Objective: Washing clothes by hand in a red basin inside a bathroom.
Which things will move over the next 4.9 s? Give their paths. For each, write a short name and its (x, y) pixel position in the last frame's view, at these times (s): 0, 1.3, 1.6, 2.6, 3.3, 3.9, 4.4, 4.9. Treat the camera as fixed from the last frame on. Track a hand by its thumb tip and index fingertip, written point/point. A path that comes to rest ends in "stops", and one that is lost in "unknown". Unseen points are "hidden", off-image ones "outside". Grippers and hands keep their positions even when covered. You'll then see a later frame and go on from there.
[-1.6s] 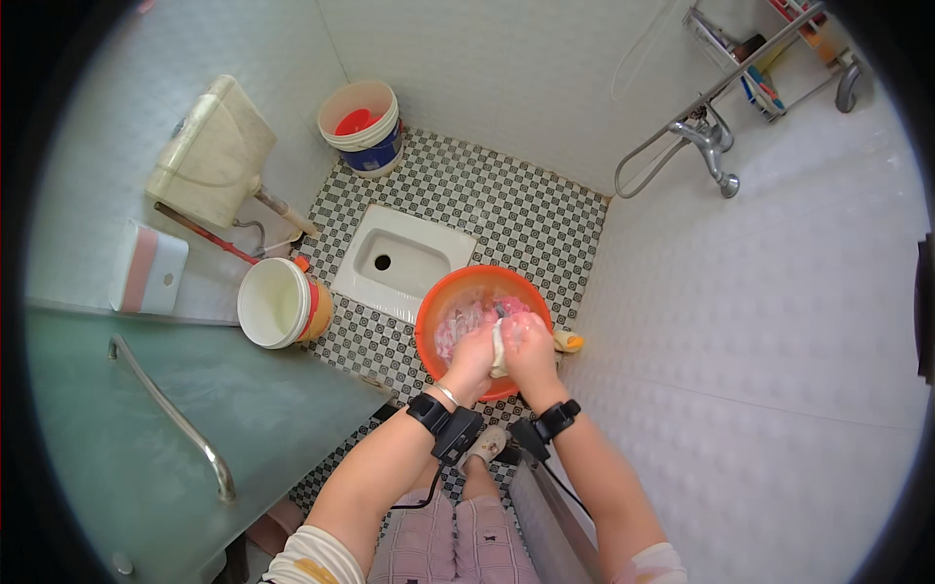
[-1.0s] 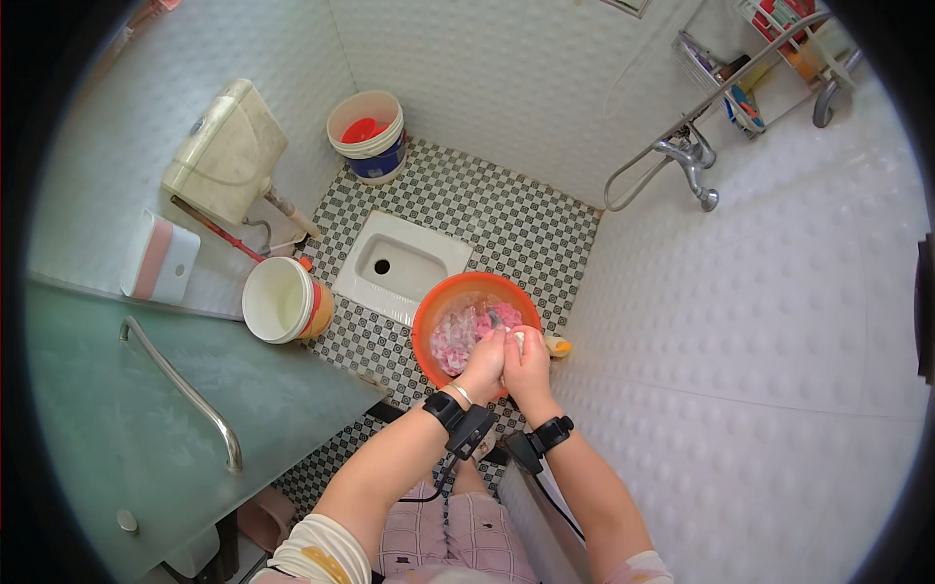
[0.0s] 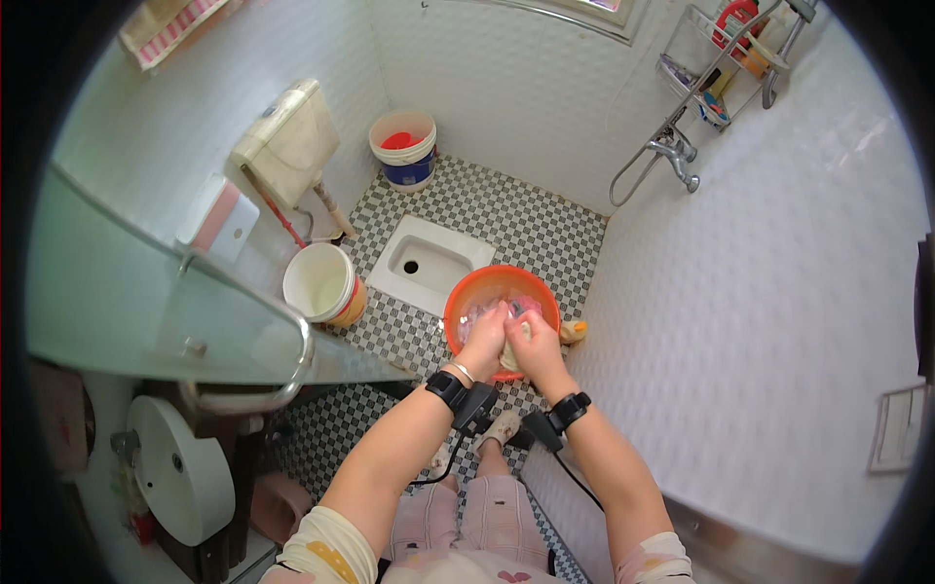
small cream-white garment: (511, 350) hidden hidden outside outside outside outside outside
left hand: (498, 302)/(517, 307) outside outside outside outside outside outside outside
right hand: (510, 322)/(516, 326) outside outside outside outside outside outside outside

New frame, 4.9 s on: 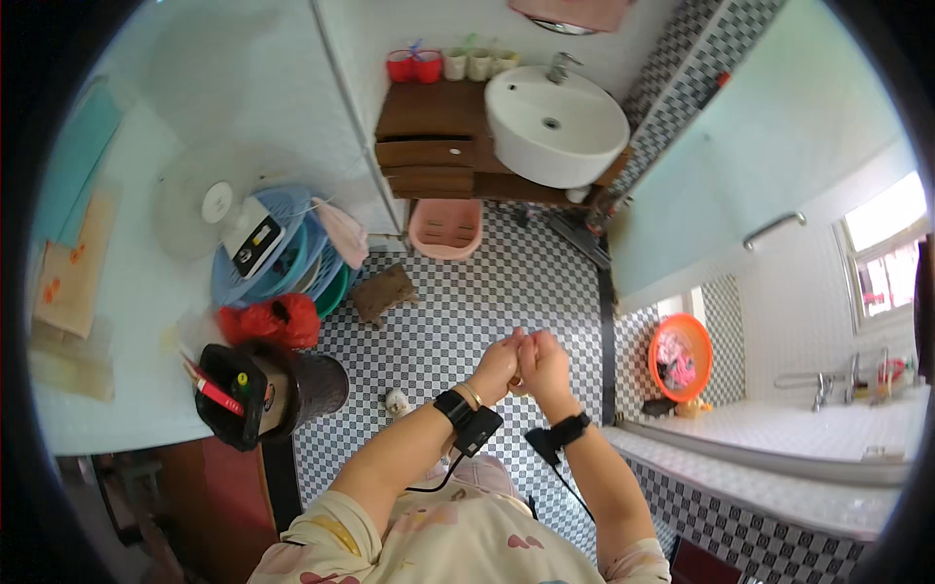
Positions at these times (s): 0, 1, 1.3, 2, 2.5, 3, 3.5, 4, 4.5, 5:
small cream-white garment: (519, 383) (308, 287) (297, 294) (485, 358) (637, 394) (693, 361) (699, 330) (698, 303) (693, 358) (696, 379)
turquoise plastic basin with fruit print: (286, 264) (296, 261) (291, 264) (485, 353) (635, 389) (694, 362) (696, 327) (656, 294) stops
left hand: (518, 327)/(532, 349) (294, 278)/(298, 280) (287, 279)/(293, 283) (488, 337)/(489, 339) (652, 383)/(645, 385) (701, 355)/(693, 356) (704, 322)/(698, 323) (702, 295)/(697, 296) (700, 350)/(697, 356) (704, 378)/(702, 382)
right hand: (523, 340)/(529, 343) (314, 278)/(317, 273) (307, 272)/(311, 272) (526, 367)/(527, 369) (646, 425)/(647, 422) (694, 399)/(695, 397) (700, 351)/(704, 350) (664, 307)/(667, 304) (700, 365)/(697, 362) (704, 416)/(701, 409)

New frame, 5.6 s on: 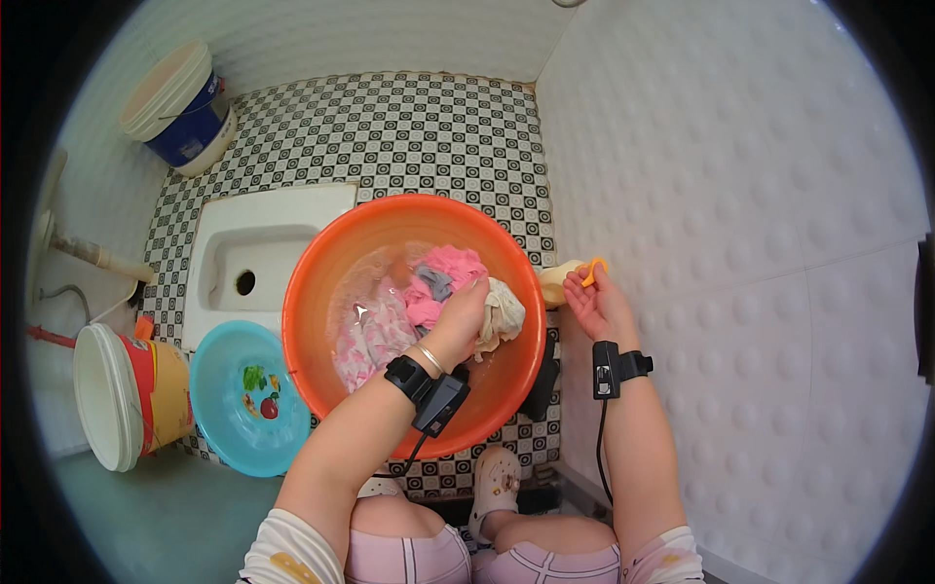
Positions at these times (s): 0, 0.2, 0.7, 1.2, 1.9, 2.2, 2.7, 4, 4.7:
small cream-white garment: (500, 314) (476, 312) (422, 283) (339, 286) (362, 315) (369, 309) (362, 322) hidden (400, 338)
left hand: (486, 278)/(508, 287) (461, 280)/(489, 284) (383, 276)/(415, 269) (321, 275)/(342, 265) (330, 310)/(348, 306) (345, 302)/(361, 296) (377, 302)/(397, 304) (365, 297)/(387, 309) (391, 293)/(406, 299)
right hand: (600, 260)/(581, 271) (583, 273)/(548, 279) (383, 328)/(408, 265) (403, 279)/(415, 261) (415, 265)/(414, 266) (369, 283)/(367, 286) (375, 309)/(383, 318) (373, 313)/(380, 318) (386, 294)/(389, 298)

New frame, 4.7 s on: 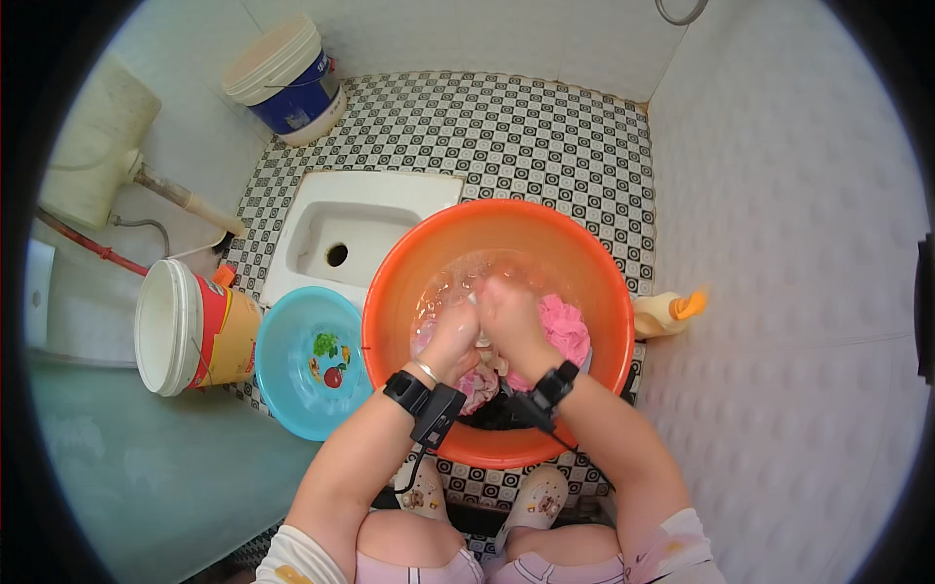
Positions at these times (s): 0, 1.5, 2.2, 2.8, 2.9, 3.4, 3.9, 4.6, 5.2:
small cream-white garment: (484, 336) (493, 320) (503, 309) (507, 312) (500, 302) (501, 348) (511, 319) (506, 314) (516, 327)
left hand: (483, 289)/(497, 298) (489, 256)/(508, 264) (483, 263)/(505, 269) (498, 262)/(517, 283) (477, 254)/(497, 266) (503, 293)/(515, 297) (490, 273)/(501, 272) (499, 282)/(515, 298) (510, 288)/(527, 297)
right hand: (478, 288)/(481, 293) (490, 260)/(496, 268) (512, 286)/(511, 281) (518, 274)/(526, 273) (524, 299)/(531, 298) (492, 307)/(490, 303) (521, 291)/(526, 289) (505, 283)/(517, 293) (502, 286)/(511, 299)

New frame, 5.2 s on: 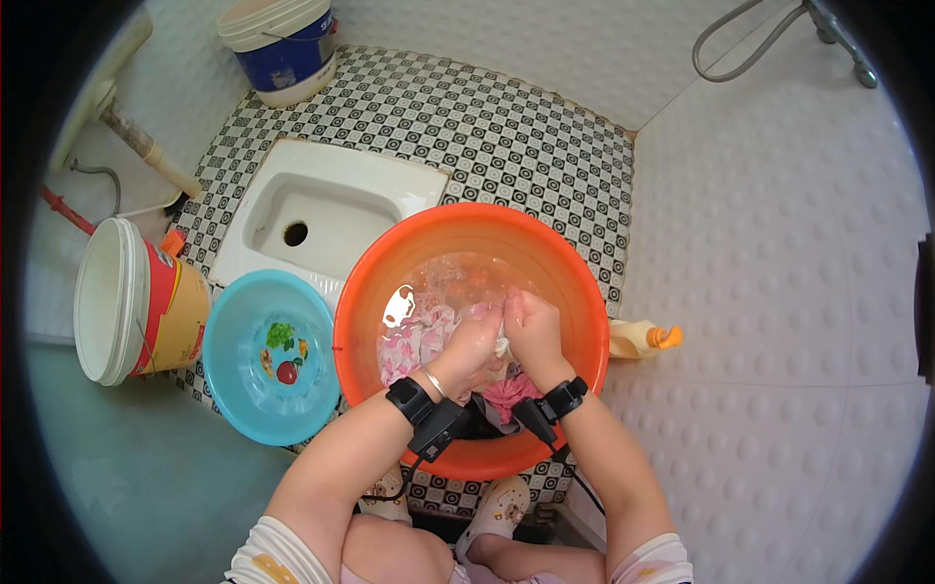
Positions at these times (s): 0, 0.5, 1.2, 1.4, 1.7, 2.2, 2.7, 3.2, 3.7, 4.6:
small cream-white garment: (501, 343) (490, 313) (513, 324) (515, 328) (503, 366) (498, 328) (502, 327) (507, 326) (491, 362) (490, 368)
left hand: (497, 303)/(512, 314) (448, 270)/(465, 277) (471, 275)/(491, 274) (489, 287)/(508, 292) (505, 307)/(520, 321) (490, 301)/(506, 305) (512, 337)/(515, 328) (487, 285)/(502, 291) (500, 297)/(515, 312) (493, 299)/(507, 312)
right hand: (494, 302)/(499, 315) (534, 319)/(539, 318) (556, 306)/(545, 287) (539, 312)/(531, 299) (499, 322)/(513, 335) (510, 318)/(513, 299) (489, 323)/(495, 322) (525, 308)/(524, 302) (498, 322)/(510, 324) (479, 341)/(484, 334)

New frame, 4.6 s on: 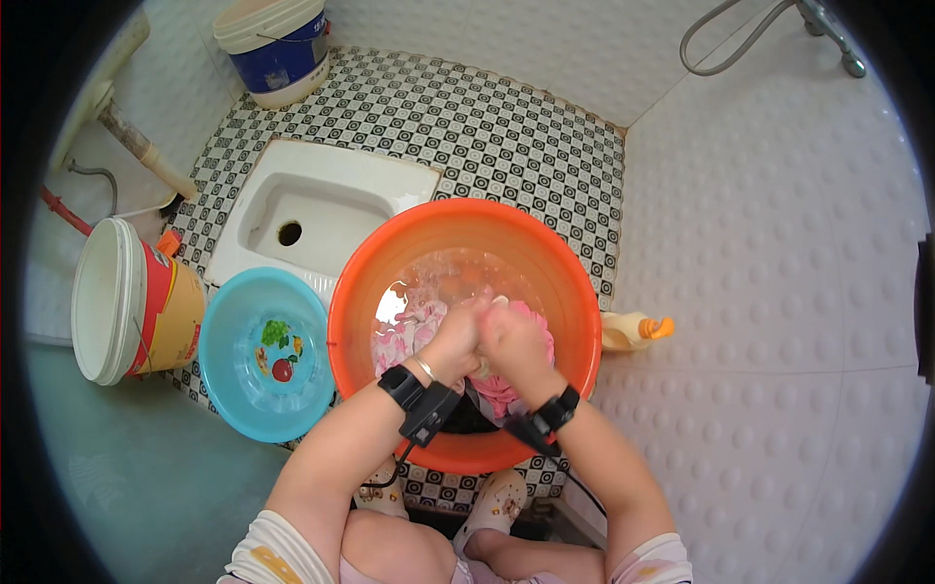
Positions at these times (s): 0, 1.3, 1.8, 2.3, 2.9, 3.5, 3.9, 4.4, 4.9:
small cream-white garment: (484, 361) hidden (498, 314) (499, 311) (499, 308) (470, 295) (463, 282) (428, 290) (469, 281)
left hand: (486, 293)/(500, 305) (495, 317)/(496, 316) (477, 281)/(490, 286) (513, 323)/(506, 321) (469, 269)/(487, 271) (445, 250)/(462, 267) (424, 291)/(425, 280) (416, 275)/(430, 275) (423, 272)/(439, 272)
right hand: (472, 334)/(477, 327) (481, 305)/(494, 308) (500, 307)/(504, 301) (480, 314)/(482, 315) (520, 284)/(515, 284) (480, 281)/(486, 280) (472, 281)/(480, 278) (431, 280)/(436, 273) (495, 274)/(505, 274)

